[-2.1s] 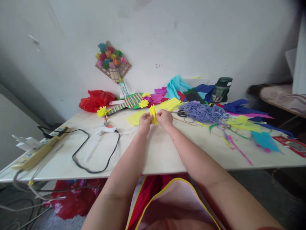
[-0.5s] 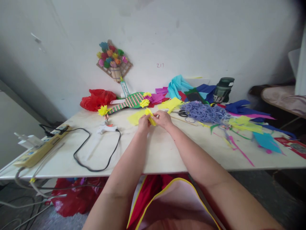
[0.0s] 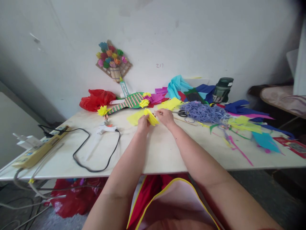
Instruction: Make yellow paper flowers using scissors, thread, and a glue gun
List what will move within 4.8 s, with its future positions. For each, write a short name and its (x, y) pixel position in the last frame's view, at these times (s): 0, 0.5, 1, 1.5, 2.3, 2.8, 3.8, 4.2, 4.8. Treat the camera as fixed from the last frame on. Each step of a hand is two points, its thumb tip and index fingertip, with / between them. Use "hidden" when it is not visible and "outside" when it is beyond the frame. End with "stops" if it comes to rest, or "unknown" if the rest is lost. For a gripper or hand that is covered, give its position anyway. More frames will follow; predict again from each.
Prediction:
right hand: (156, 112)/(157, 114) (165, 117)/(165, 112) (169, 111)/(168, 112) (156, 113)/(154, 111) (156, 116)/(154, 114) (157, 117)/(156, 116) (154, 115)/(153, 117) (154, 116)/(154, 116) (153, 116)/(152, 118)

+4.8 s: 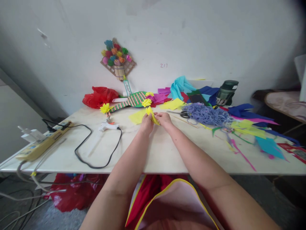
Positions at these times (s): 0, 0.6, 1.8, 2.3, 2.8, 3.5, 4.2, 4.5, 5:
folded yellow crepe paper: (152, 115) (150, 114) (152, 116) (149, 116) (148, 119) (154, 121) (158, 120) (159, 117) (159, 114)
left hand: (153, 113)/(153, 112) (155, 113)/(154, 112) (153, 111)/(156, 113) (147, 111)/(152, 113) (148, 112)/(151, 108) (155, 111)/(158, 118) (160, 112)/(159, 118) stops
right hand: (154, 116)/(154, 118) (154, 116)/(153, 117) (152, 118)/(153, 119) (148, 117)/(152, 106) (144, 122)/(142, 113) (155, 108)/(154, 109) (158, 110)/(159, 116) (160, 108)/(159, 113) (161, 106)/(158, 112)

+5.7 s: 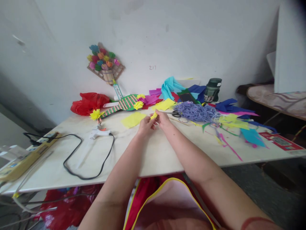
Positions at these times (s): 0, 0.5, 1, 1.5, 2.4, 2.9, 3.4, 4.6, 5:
folded yellow crepe paper: (153, 117) (149, 115) (148, 115) (144, 115) (142, 112) (141, 110) (142, 109) (136, 111) (141, 113)
strand of purple thread: hidden hidden hidden (161, 112) (160, 113) (161, 113) (163, 118) (154, 113) (156, 121)
left hand: (157, 117)/(155, 121) (152, 116)/(149, 119) (151, 116)/(149, 120) (146, 114)/(145, 117) (144, 116)/(145, 114) (144, 115)/(146, 114) (146, 115)/(147, 114) (137, 111)/(139, 114) (143, 112)/(143, 115)

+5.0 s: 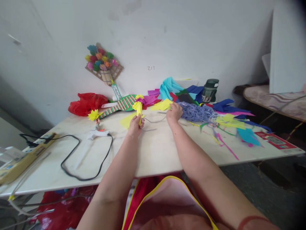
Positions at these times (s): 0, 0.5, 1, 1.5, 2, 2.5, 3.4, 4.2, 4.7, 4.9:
folded yellow crepe paper: (139, 113) (142, 116) (145, 117) stops
strand of purple thread: (154, 121) (151, 127) (154, 117) (156, 117) (155, 123) (159, 125) stops
left hand: (141, 112)/(141, 116) (144, 115)/(144, 117) (145, 116)/(146, 118) (145, 117)/(146, 119) (145, 117)/(146, 119) (146, 117)/(145, 119) (150, 119)/(148, 121) (146, 117)/(144, 119) stops
right hand: (171, 110)/(169, 105) (148, 119)/(148, 122) (157, 110)/(157, 114) (166, 109)/(164, 111) (149, 115)/(149, 117) (150, 118)/(152, 120) (150, 114)/(150, 114) (149, 118)/(147, 116) (149, 119)/(150, 121) (149, 118)/(150, 120)

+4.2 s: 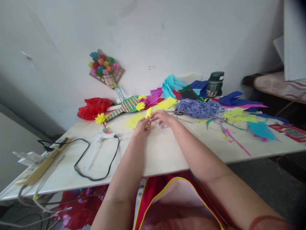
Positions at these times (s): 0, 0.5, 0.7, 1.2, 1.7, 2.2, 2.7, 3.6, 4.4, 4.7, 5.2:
folded yellow crepe paper: (148, 117) (149, 118) (150, 117) (150, 118) (151, 116) (151, 120) (154, 120) (163, 126) (148, 116) stops
strand of purple thread: (162, 125) (164, 125) (164, 125) (165, 126) (165, 126) (165, 126) (167, 125) (173, 125) (166, 126) stops
left hand: (150, 117)/(149, 119) (150, 117)/(148, 120) (151, 118)/(149, 120) (152, 119)/(150, 120) (153, 119)/(151, 120) (156, 121)/(151, 122) (158, 123)/(152, 124) (161, 129)/(157, 130) (151, 116)/(148, 119) stops
right hand: (153, 118)/(151, 116) (153, 119)/(155, 120) (154, 118)/(154, 120) (153, 116)/(152, 117) (153, 116)/(153, 115) (154, 117)/(154, 118) (159, 117)/(159, 117) (158, 122)/(159, 122) (153, 118)/(155, 120) (153, 118)/(153, 120) (154, 117)/(151, 116)

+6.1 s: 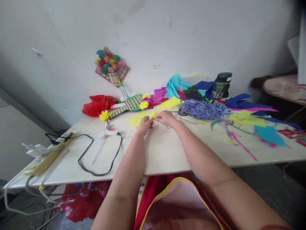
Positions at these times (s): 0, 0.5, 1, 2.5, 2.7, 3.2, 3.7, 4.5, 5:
folded yellow crepe paper: (152, 117) (154, 120) (154, 120) (154, 112) (152, 111) (153, 109) (156, 108) (154, 112) (153, 117)
strand of purple thread: (168, 127) (169, 126) (169, 126) (172, 127) (172, 127) (162, 122) (165, 125) (162, 126) (161, 125)
left hand: (155, 118)/(152, 120) (158, 121)/(154, 123) (158, 121)/(154, 124) (155, 115)/(154, 117) (153, 114)/(152, 116) (154, 113)/(153, 114) (156, 112)/(155, 114) (155, 114)/(151, 118) (157, 117)/(153, 121)
right hand: (155, 119)/(155, 120) (157, 119)/(157, 120) (158, 119)/(158, 120) (157, 116)/(157, 117) (156, 114)/(158, 117) (163, 103)/(162, 108) (164, 99)/(165, 108) (156, 106)/(160, 111) (153, 109)/(156, 113)

